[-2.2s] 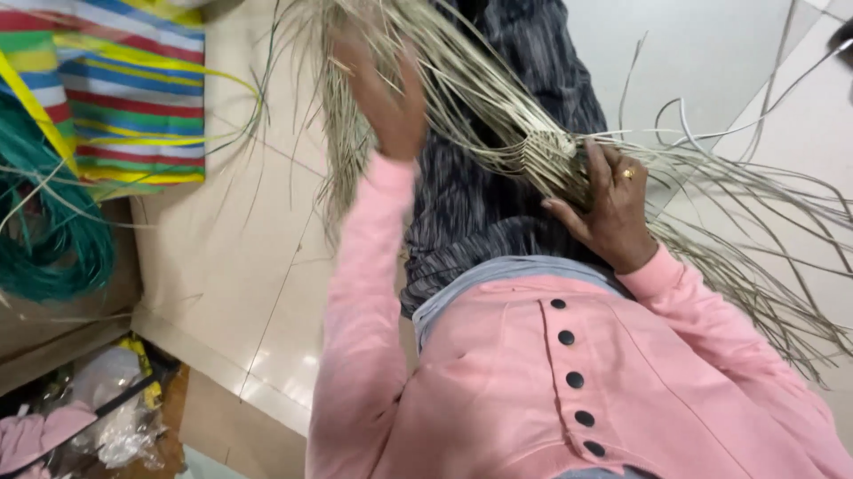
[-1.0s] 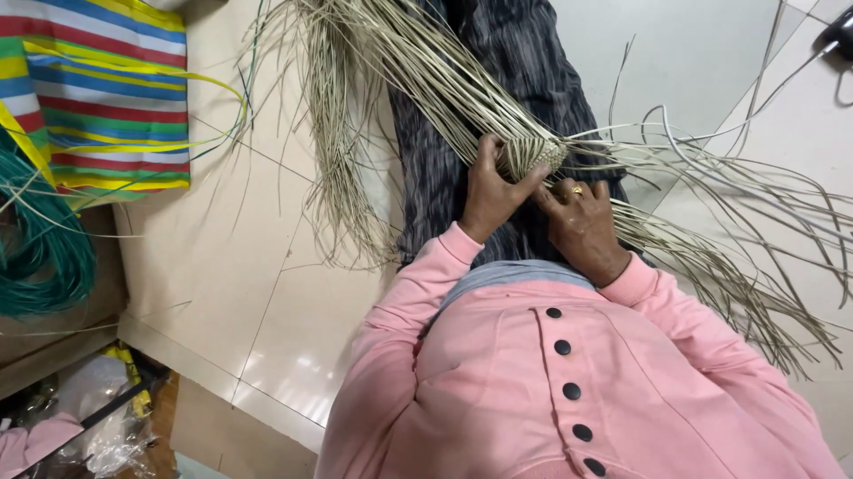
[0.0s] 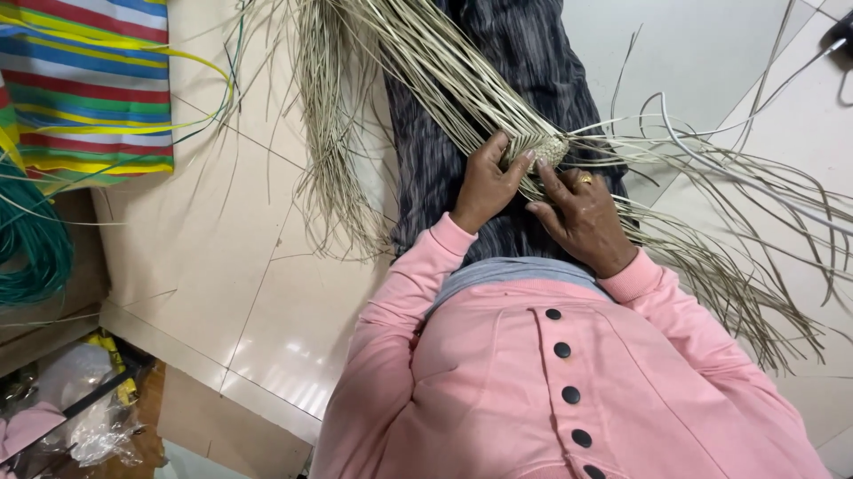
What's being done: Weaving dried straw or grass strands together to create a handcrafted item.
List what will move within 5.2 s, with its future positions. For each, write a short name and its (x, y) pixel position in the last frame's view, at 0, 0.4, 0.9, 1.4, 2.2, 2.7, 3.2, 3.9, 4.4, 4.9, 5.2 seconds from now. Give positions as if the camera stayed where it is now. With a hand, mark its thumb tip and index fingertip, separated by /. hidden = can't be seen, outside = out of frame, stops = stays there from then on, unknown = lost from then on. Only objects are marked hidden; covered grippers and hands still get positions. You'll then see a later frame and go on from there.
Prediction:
bundle of loose straw: (325, 113) (325, 113) (325, 113) (325, 113) (325, 113) (325, 113) (325, 113) (325, 113) (330, 129) (384, 119) (391, 111)
left hand: (526, 154)/(527, 127) (524, 154)/(525, 128) (522, 158)/(525, 138) (519, 156)/(522, 136) (519, 153)/(521, 132) (523, 150)/(518, 152) (503, 121)/(491, 166) (321, 149)/(292, 154) (346, 153)/(333, 147) (397, 128)/(370, 104) (405, 119)/(373, 91)
right hand: (531, 207)/(536, 161) (536, 213)/(543, 169) (524, 212)/(532, 163) (526, 212)/(532, 166) (530, 209)/(542, 161) (520, 216)/(528, 166) (559, 227)/(552, 197) (647, 234)/(647, 213) (527, 250)/(511, 223) (443, 195)/(433, 192) (441, 195)/(433, 192)

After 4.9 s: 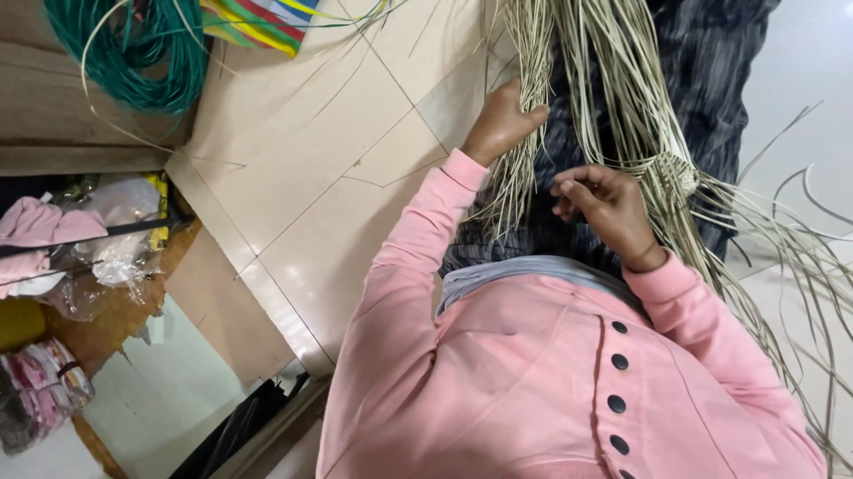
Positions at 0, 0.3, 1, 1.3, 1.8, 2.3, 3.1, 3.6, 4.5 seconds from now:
bundle of loose straw: (533, 96) (544, 91) (549, 91) (552, 92) (558, 93) (561, 95) (553, 98) (558, 97) (562, 99)
left hand: (542, 109)/(525, 77) (554, 104)/(534, 66) (561, 103)/(541, 68) (563, 103)/(539, 67) (566, 104)/(549, 72) (563, 108)/(552, 91) (565, 98)/(540, 93) (571, 99)/(538, 83) (574, 102)/(540, 84)
right hand: (567, 188)/(558, 181) (561, 188)/(555, 182) (570, 191)/(565, 186) (571, 193)/(567, 186) (552, 191)/(546, 176) (540, 188)/(546, 185) (570, 189)/(560, 188) (569, 189)/(560, 185) (563, 196)/(558, 181)

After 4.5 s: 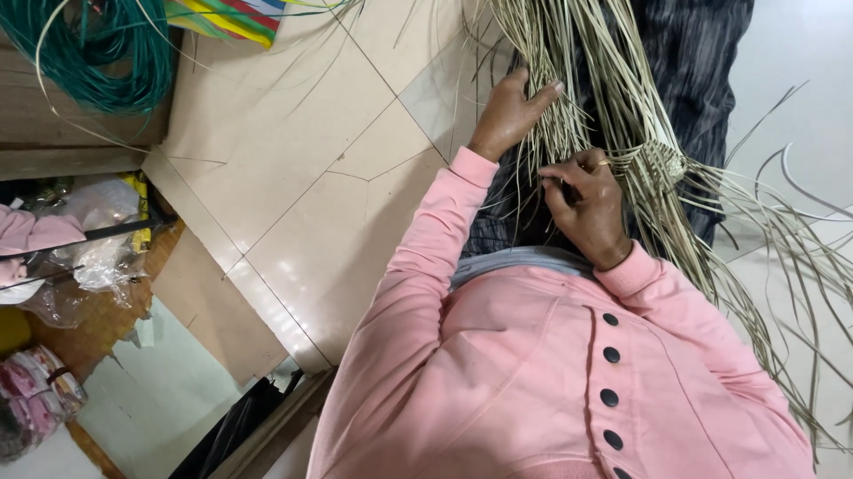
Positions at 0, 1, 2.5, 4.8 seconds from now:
bundle of loose straw: (545, 82) (547, 84) (549, 82) (444, 60)
left hand: (558, 86)/(522, 69) (559, 89)/(526, 71) (561, 90)/(531, 75) (493, 82)/(504, 79)
right hand: (550, 186)/(543, 171) (531, 185)/(537, 182) (540, 173)/(537, 163) unknown

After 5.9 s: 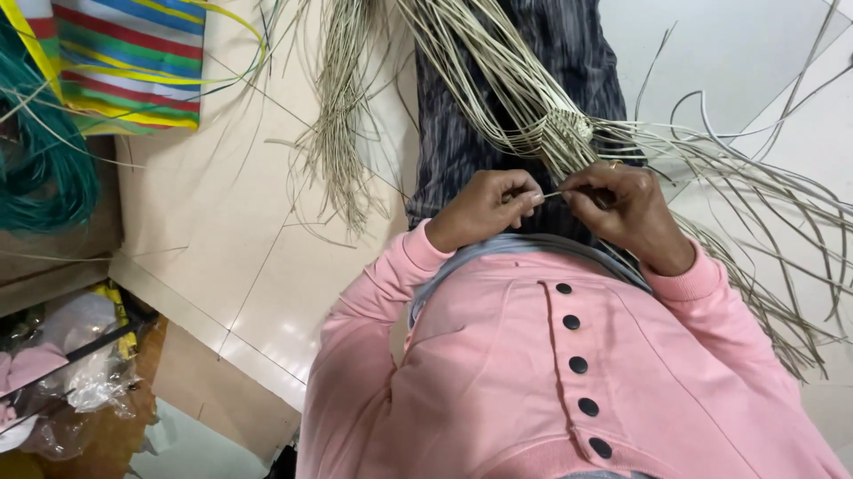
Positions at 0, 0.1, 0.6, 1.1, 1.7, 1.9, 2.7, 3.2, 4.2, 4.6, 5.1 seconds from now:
long straw strand: (552, 194) (555, 195) (555, 191) (579, 194) (500, 195) (445, 194) (581, 185) (532, 197) (379, 127) (316, 171) (537, 84)
left hand: (533, 195)/(541, 200) (538, 194)/(545, 201) (552, 187)/(553, 195) (534, 225)/(538, 234) (248, 263)/(253, 259) (134, 253)/(112, 226) (538, 176)/(567, 172) (533, 194)/(524, 210) (91, 301)/(104, 282) outside (536, 112)/(544, 88)
right hand: (566, 198)/(564, 190) (568, 197)/(568, 188) (566, 184)/(566, 182) (638, 158)/(639, 152) (694, 161)/(692, 162) (712, 164)/(712, 162) (588, 193)/(591, 188) (554, 192)/(542, 186) (670, 8)/(664, 13) (688, 15)/(685, 20) (555, 108)/(546, 83)

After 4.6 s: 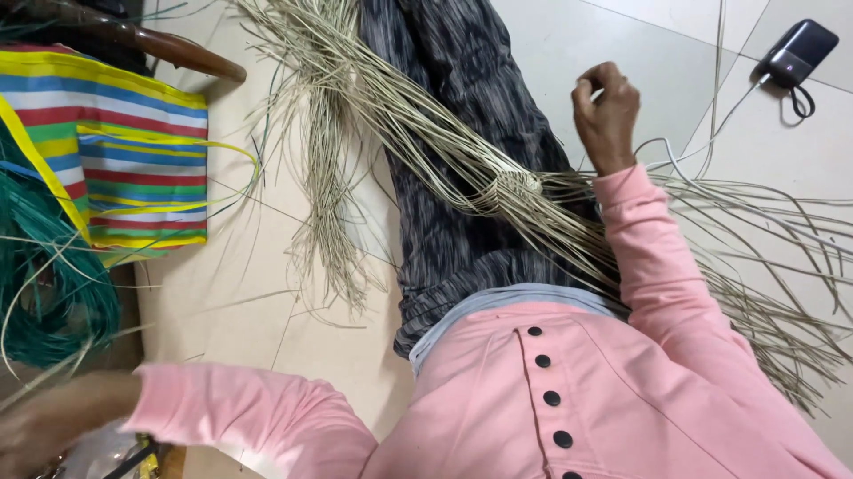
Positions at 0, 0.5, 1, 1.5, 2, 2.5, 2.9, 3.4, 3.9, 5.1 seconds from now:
long straw strand: (293, 259) (457, 162) (445, 200) (394, 112) (404, 114) (416, 146) (494, 197) (499, 193) (500, 172) (489, 148)
left hand: (5, 406)/outside (463, 182)/(464, 163) (439, 216)/(451, 208) (293, 323)/(300, 304) (196, 232)/(201, 225) (97, 322)/(112, 284) (487, 217)/(496, 216) (492, 226)/(492, 233) (447, 249)/(451, 253) (442, 155)/(444, 139)
right hand: (581, 81)/(579, 85) (475, 177)/(462, 160) (449, 170)/(453, 173) (441, 33)/(434, 39) (589, 11)/(586, 8) outside (504, 200)/(499, 209) (482, 202)/(479, 193) (559, 98)/(556, 107) (523, 141)/(519, 124)

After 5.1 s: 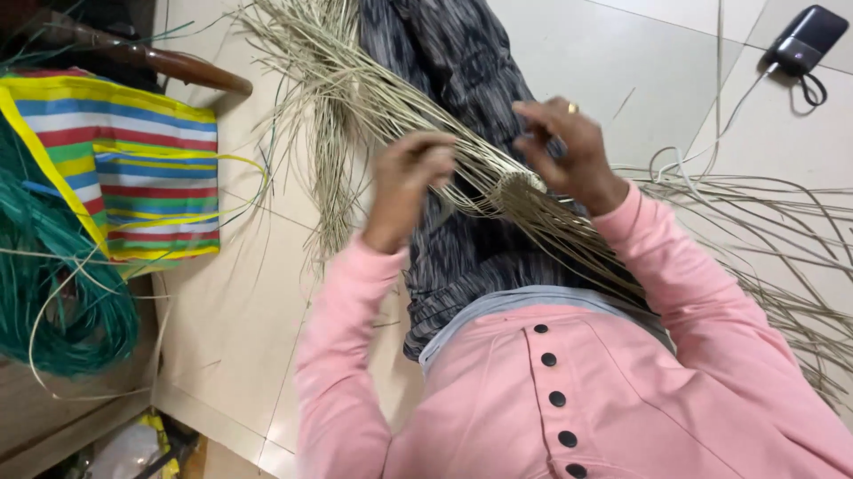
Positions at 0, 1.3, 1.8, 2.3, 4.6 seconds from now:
long straw strand: (482, 144) (499, 155) (519, 143) (501, 136) (522, 84)
left hand: (435, 152)/(438, 137) (354, 56)/(347, 97) unknown
right hand: (517, 136)/(512, 119) (663, 220)/(647, 215) (718, 242)/(701, 236) (771, 222)/(770, 246) (732, 179)/(728, 177)

